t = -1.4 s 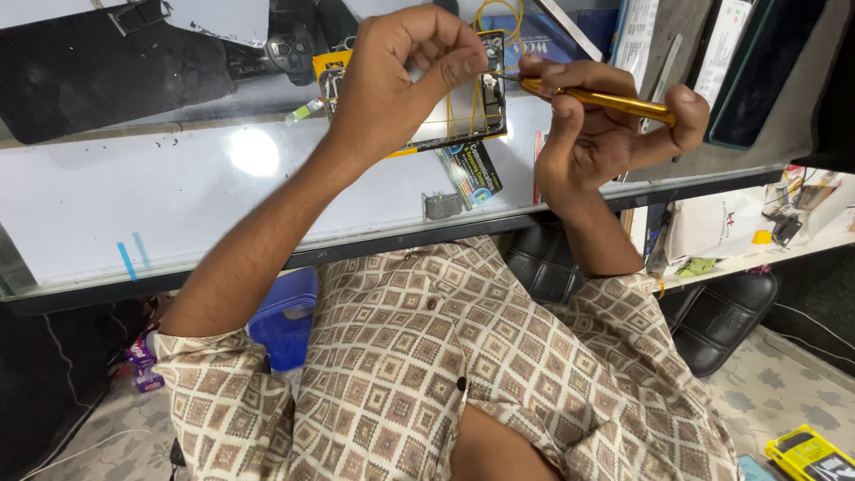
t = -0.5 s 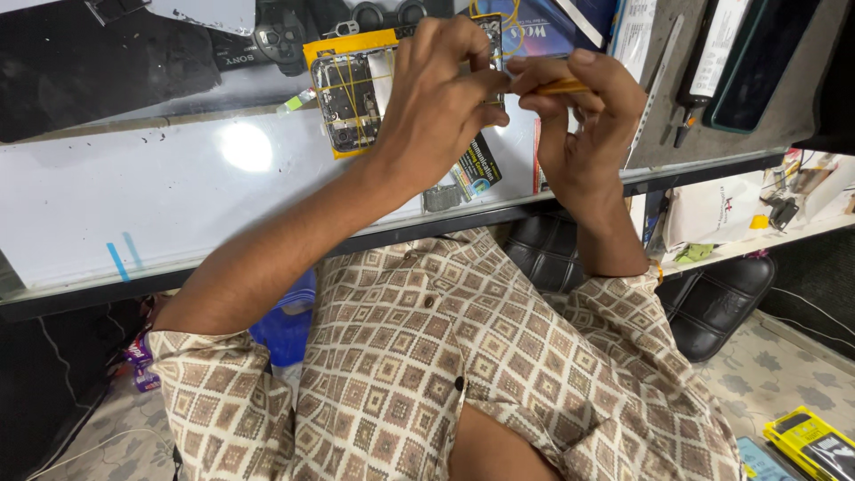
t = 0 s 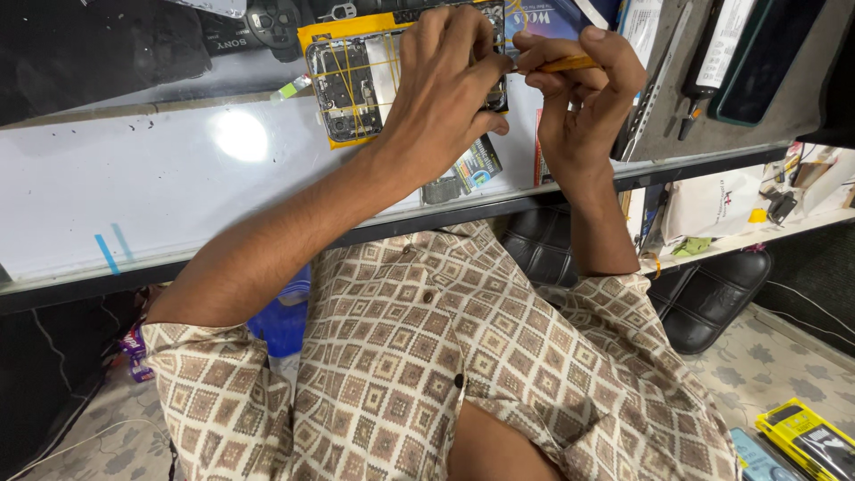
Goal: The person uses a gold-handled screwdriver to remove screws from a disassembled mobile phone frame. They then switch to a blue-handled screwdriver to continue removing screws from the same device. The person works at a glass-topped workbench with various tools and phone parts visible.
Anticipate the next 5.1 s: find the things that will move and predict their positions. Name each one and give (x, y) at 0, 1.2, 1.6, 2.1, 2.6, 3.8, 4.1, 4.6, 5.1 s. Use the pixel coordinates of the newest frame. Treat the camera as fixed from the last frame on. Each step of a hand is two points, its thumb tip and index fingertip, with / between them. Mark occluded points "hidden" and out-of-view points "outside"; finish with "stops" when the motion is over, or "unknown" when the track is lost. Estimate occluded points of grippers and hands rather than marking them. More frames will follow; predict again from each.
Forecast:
gold-handled screwdriver: (564, 64) (570, 69) (565, 68) (557, 73) (560, 77) (554, 67) (556, 78) (562, 70) (538, 83)
left hand: (508, 133)/(504, 69) (478, 130)/(482, 19) (481, 131)/(481, 23) (477, 131)/(479, 25) (477, 130)/(483, 26) (480, 135)/(487, 30) (474, 141)/(485, 30) stops
right hand: (550, 57)/(588, 37) (527, 71)/(573, 52) (532, 82)/(556, 39) (519, 97)/(556, 57) (520, 83)/(556, 47) (521, 82)/(545, 19) (530, 87)/(550, 36) (513, 90)/(578, 20) (508, 94)/(543, 44)

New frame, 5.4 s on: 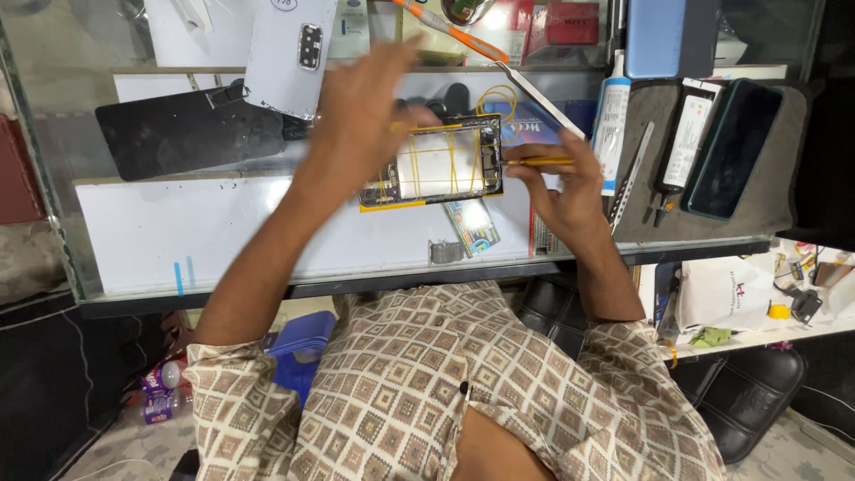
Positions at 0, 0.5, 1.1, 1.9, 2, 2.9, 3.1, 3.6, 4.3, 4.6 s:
gold-handled screwdriver: (549, 162) (550, 162) (556, 160) (550, 140) (549, 130) (533, 97) (542, 102) (539, 104) (519, 119) (523, 110)
left hand: (436, 127)/(417, 46) (344, 68)/(350, 70) (330, 56)/(330, 67) (349, 68)/(354, 76) (349, 67)/(355, 73) (454, 111)/(449, 108) (456, 111)/(450, 109) (457, 117)/(451, 113) (480, 144)/(477, 132) (500, 182)/(492, 117)
right hand: (512, 165)/(560, 128) (504, 159)/(573, 130) (520, 143)/(584, 161) (512, 142)/(565, 114) (511, 132)/(565, 103) (494, 108)/(556, 68) (501, 110)/(566, 76) (496, 111)/(564, 73) (511, 128)/(522, 91) (515, 117)/(520, 82)

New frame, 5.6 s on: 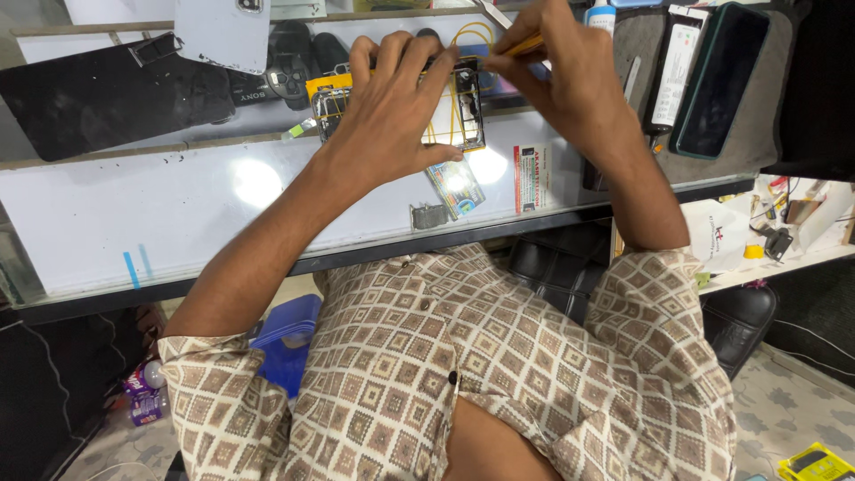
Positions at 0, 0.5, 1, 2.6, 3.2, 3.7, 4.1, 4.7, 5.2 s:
gold-handled screwdriver: (524, 47) (508, 59) (523, 51) (548, 71) (580, 92) (532, 76) (507, 79) (504, 67) (500, 67)
left hand: (457, 165)/(448, 54) (428, 133)/(424, 42) (374, 65)/(354, 22) unknown
right hand: (488, 56)/(511, 29) (486, 56)/(510, 23) (494, 60)/(515, 12) (509, 69)/(555, 13) (541, 80)/(656, 31) (500, 71)/(591, 15) (471, 81)/(531, 19) (470, 72)/(509, 26) (480, 81)/(496, 33)

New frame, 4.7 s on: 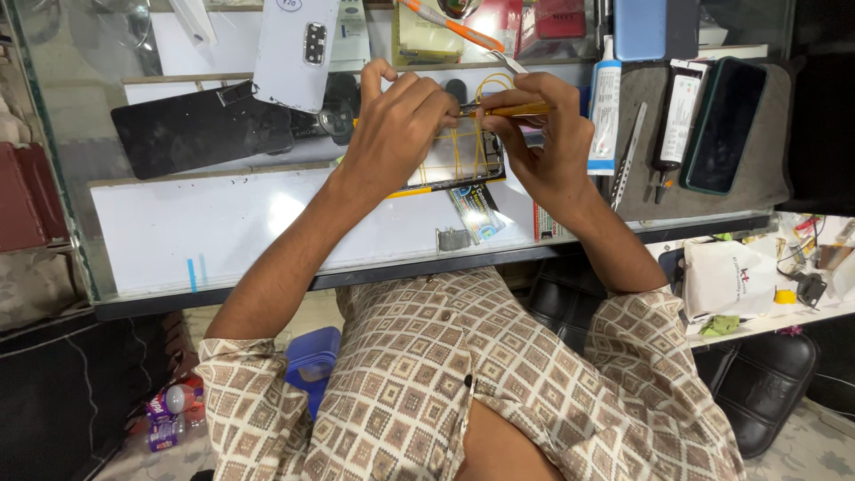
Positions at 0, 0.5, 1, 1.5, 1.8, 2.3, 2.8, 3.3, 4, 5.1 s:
gold-handled screwdriver: (518, 110) (514, 110) (523, 138) (521, 147) (519, 148) (526, 161) (515, 159) (524, 152) (529, 161) (577, 150)
left hand: (453, 116)/(445, 116) (472, 147)/(470, 128) (458, 175)/(481, 153) (464, 183)/(490, 159) (463, 181)/(487, 158) (468, 184)/(474, 114) (460, 184)/(467, 110) (466, 183)/(468, 112) (468, 183)/(477, 106) (344, 53)/(344, 51)
right hand: (489, 114)/(522, 77) (498, 122)/(511, 82) (513, 149)/(523, 115) (512, 156)/(521, 123) (511, 155)/(520, 125) (506, 168)/(523, 150) (507, 169)/(520, 151) (501, 162)/(525, 136) (510, 168)/(526, 145) (543, 153)/(597, 113)

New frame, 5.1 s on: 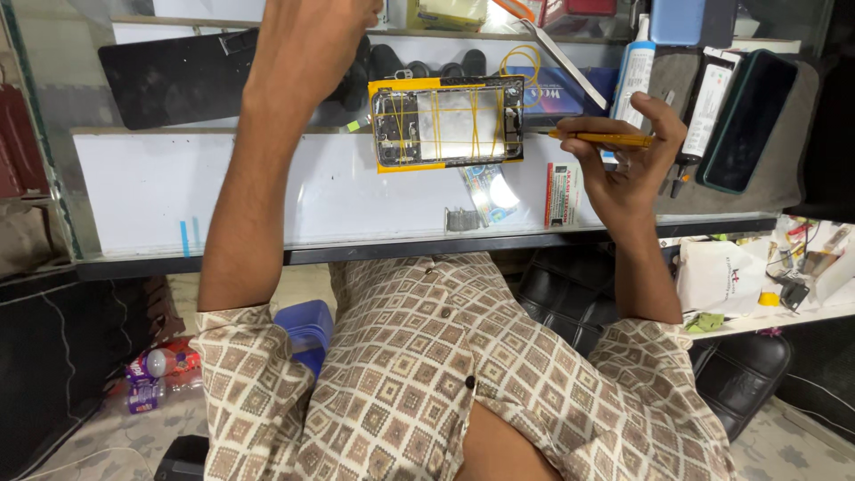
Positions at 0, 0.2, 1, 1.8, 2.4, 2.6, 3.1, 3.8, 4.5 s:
gold-handled screwdriver: (604, 138) (595, 132) (598, 124) (567, 116) (562, 117) (564, 114) (562, 109) (549, 138) (552, 134)
left hand: (359, 14)/(359, 12) (368, 34)/(366, 30) (394, 6)/(392, 15) (472, 67)/(476, 71) (473, 77)/(473, 78) (474, 77)/(474, 79) (474, 86)/(478, 89) (509, 161)/(520, 147) (496, 183)/(512, 145)
right hand: (566, 138)/(632, 99) (561, 134)/(620, 92) (558, 120)/(641, 82) (520, 105)/(614, 81) (523, 106)/(597, 86) (523, 103)/(592, 83) (536, 105)/(571, 90) (543, 140)/(555, 104) (540, 138)/(561, 101)

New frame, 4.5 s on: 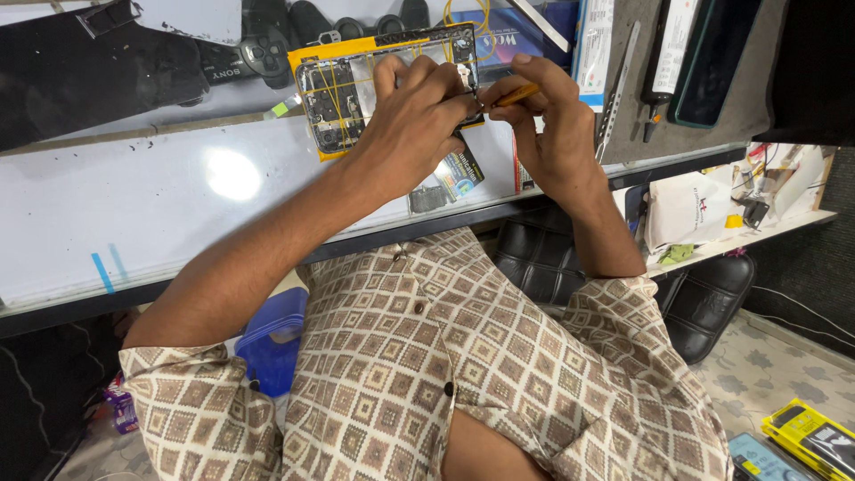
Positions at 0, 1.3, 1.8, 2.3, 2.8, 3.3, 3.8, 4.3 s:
gold-handled screwdriver: (516, 95) (494, 116) (504, 118) (515, 101) (509, 108) (506, 113) (524, 97) (494, 124)
left hand: (460, 153)/(474, 108) (451, 147)/(464, 106) (445, 141)/(457, 107) stops
right hand: (503, 98)/(521, 55) (500, 111)/(488, 99) (489, 122)/(510, 107) (478, 109)/(509, 82) (483, 112)/(498, 84) (488, 122)/(509, 94) (485, 101)/(526, 82) (478, 120)/(510, 107)

